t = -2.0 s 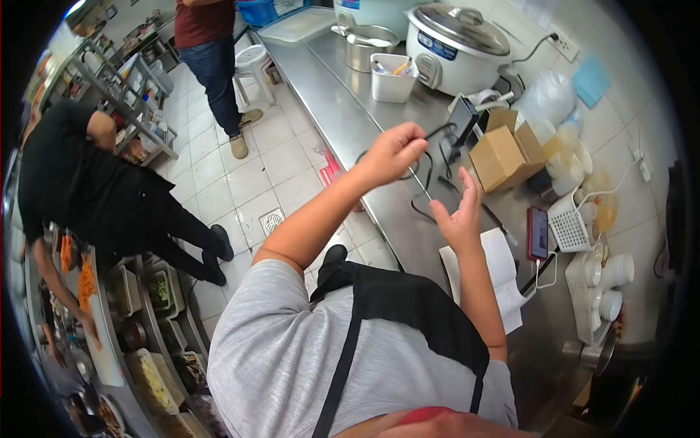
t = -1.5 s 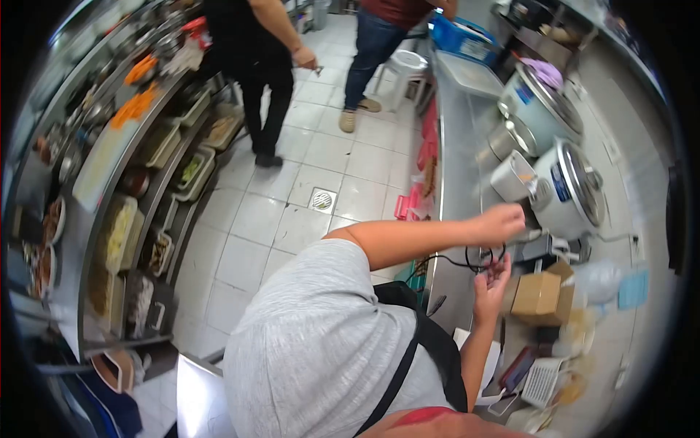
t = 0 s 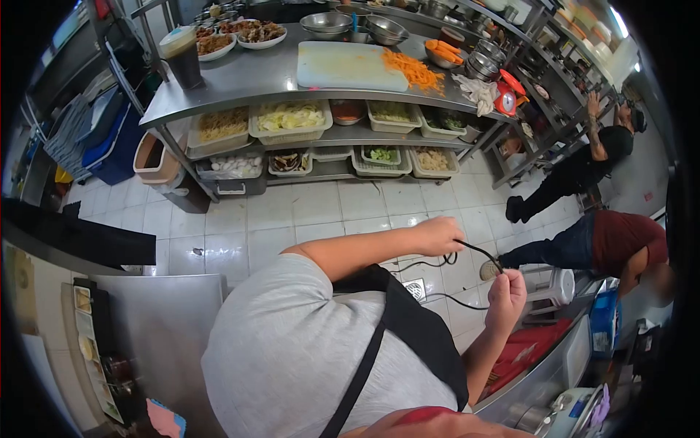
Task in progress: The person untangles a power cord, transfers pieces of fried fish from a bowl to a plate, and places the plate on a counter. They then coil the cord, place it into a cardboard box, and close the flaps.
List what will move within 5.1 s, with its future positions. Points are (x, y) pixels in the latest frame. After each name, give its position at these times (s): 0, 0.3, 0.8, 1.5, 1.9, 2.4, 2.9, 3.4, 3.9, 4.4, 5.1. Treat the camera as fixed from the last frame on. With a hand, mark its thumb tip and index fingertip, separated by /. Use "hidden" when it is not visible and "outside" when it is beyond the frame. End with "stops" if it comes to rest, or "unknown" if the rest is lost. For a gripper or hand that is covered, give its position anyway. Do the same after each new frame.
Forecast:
black power cord: (465, 250) (456, 236) (468, 289) (479, 317) (451, 279) (416, 210) (374, 211) (390, 177) (371, 181) (324, 198) (216, 286)
left hand: (456, 247)/(453, 243) (440, 222)/(441, 222) (494, 262)/(492, 276) (497, 305)/(493, 321) (484, 252)/(477, 267) (405, 190)/(415, 193) (388, 193)/(390, 200) (379, 142)/(388, 150) (376, 173)/(364, 178) (310, 192)/(314, 198) (237, 280)/(242, 276)
right hand: (503, 276)/(499, 277) (499, 278)/(498, 279) (475, 333)/(474, 331) (527, 310)/(527, 296) (435, 307)/(425, 297) (455, 205)/(444, 205) (383, 158)/(386, 138) (398, 164)/(389, 154) (395, 184)/(364, 173) (331, 180)/(322, 178) (205, 280)/(201, 276)

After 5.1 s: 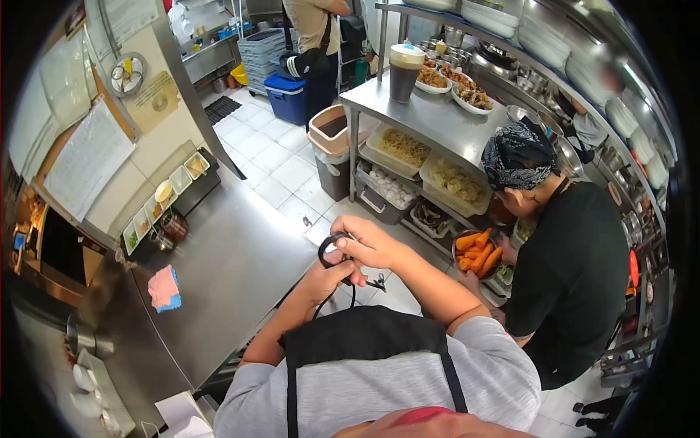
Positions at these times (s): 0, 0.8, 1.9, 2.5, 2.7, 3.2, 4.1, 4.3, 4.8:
black power cord: (337, 254) (355, 139) (383, 133) (415, 138) (425, 132) (426, 134) (401, 127) (398, 124) (399, 119)
square white plate: hidden hidden hidden hidden hidden hidden (485, 80) (448, 98) (435, 110)
left hand: (353, 263)/(358, 264) (364, 151)/(355, 144) (381, 137)/(384, 137) (415, 141)/(417, 144) (421, 134)/(422, 137) (421, 135)/(421, 137) (399, 128)/(401, 131) (397, 125)/(398, 128) (399, 120)/(399, 124)
right hand: (339, 243)/(334, 238) (385, 127)/(388, 125) (557, 51)/(557, 53) (631, 114)/(638, 118) (633, 122)/(637, 128) (638, 103)/(642, 107) (496, 86)/(499, 86) (454, 102)/(456, 101) (452, 103)/(454, 103)

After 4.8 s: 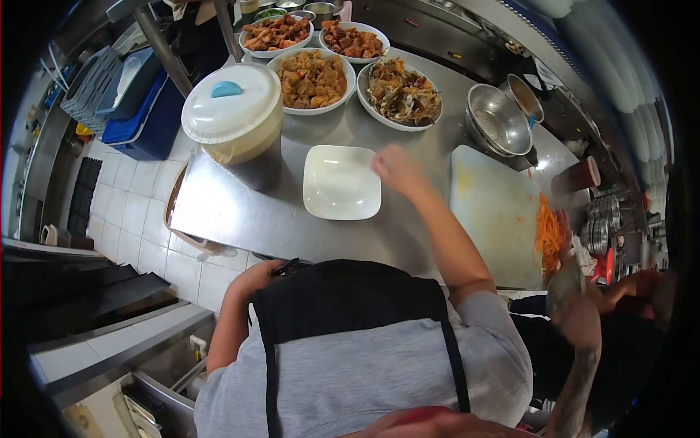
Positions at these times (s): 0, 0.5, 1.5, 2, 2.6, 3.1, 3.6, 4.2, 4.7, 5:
round white bowl of fried fish: (400, 94) (400, 94) (409, 111) (412, 130) stops
long fried fish piece: hidden hidden hidden hidden hidden hidden hidden (416, 101) (401, 86) (387, 91)
golden fried fish piece: hidden hidden (421, 118) (421, 134) (432, 129) (413, 124) stops
right hand: (376, 168)/(378, 161) (382, 120)/(382, 118) (390, 138)/(390, 137) (439, 164)/(434, 159) (474, 128)/(475, 125) (421, 89)/(434, 95) (382, 98)/(384, 93) (380, 102)/(381, 101) (417, 73)/(414, 68) (414, 81)/(406, 69)

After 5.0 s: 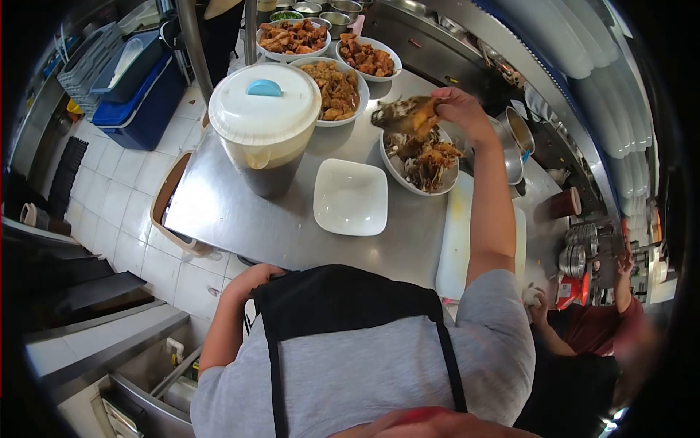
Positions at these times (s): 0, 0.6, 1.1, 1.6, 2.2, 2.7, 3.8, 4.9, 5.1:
long fried fish piece: (406, 115) (348, 203) stops
golden fried fish piece: (436, 160) (436, 160) (436, 160) (442, 153) (448, 151) (465, 150) (475, 149) (451, 152) (453, 148)
right hand: (437, 111)/(430, 98) (384, 220)/(382, 212) (440, 123)/(437, 117) (461, 150)/(450, 138) (463, 147)/(461, 144) (436, 164)/(453, 162) (463, 147)/(464, 136) (448, 169)/(452, 163) (458, 134)/(462, 132)

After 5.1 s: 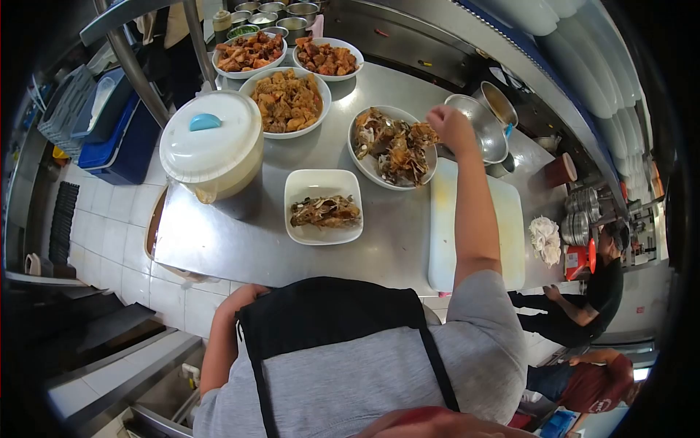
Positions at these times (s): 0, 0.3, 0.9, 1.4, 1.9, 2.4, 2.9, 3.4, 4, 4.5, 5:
broad fried fish piece: (373, 131) (373, 131) (373, 131) (373, 131) (373, 131) (375, 131) (368, 131) (309, 187) stops
left hand: (269, 306)/(271, 301) (271, 305)/(272, 301) (271, 306)/(274, 300) (271, 303)/(273, 299) (272, 305)/(275, 299) (272, 305)/(274, 300) (271, 305)/(274, 299) (276, 304)/(277, 297) (278, 307)/(282, 296) (256, 302)/(261, 297) (246, 301)/(253, 297)
right hand: (426, 122)/(430, 118) (423, 136)/(432, 126) (433, 133)/(437, 122) (407, 129)/(407, 121) (402, 131)/(399, 112) (400, 124)/(401, 111) (384, 142)/(393, 124) (325, 195)/(328, 175) (351, 185)/(358, 169) (342, 239)/(356, 223) (339, 235)/(346, 221)

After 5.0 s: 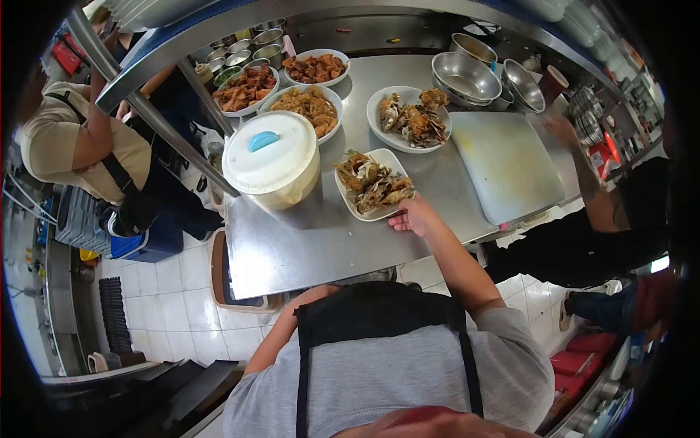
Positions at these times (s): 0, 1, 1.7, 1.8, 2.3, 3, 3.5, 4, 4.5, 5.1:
black power cord: hidden hidden hidden hidden (548, 371) (552, 422) outside outside outside outside
square white plate: (374, 185) (432, 210) (560, 318) (568, 347) outside outside hidden hidden hidden hidden
long fried fish piece: (384, 193) (440, 224) (553, 331) (560, 358) outside outside hidden hidden hidden hidden
broad fried fish piece: (360, 172) (425, 192) (571, 309) (579, 340) (544, 437) outside hidden hidden hidden hidden
left hand: (338, 299)/(342, 294) (336, 304)/(340, 297) (494, 310)/(495, 305) (515, 325)/(516, 321) (549, 368)/(548, 368) (552, 421)/(551, 423) outside outside outside outside
right hand: (399, 205)/(399, 193) (456, 240)/(456, 226) (555, 349)/(561, 336) (558, 374)/(564, 364) outside outside outside unknown

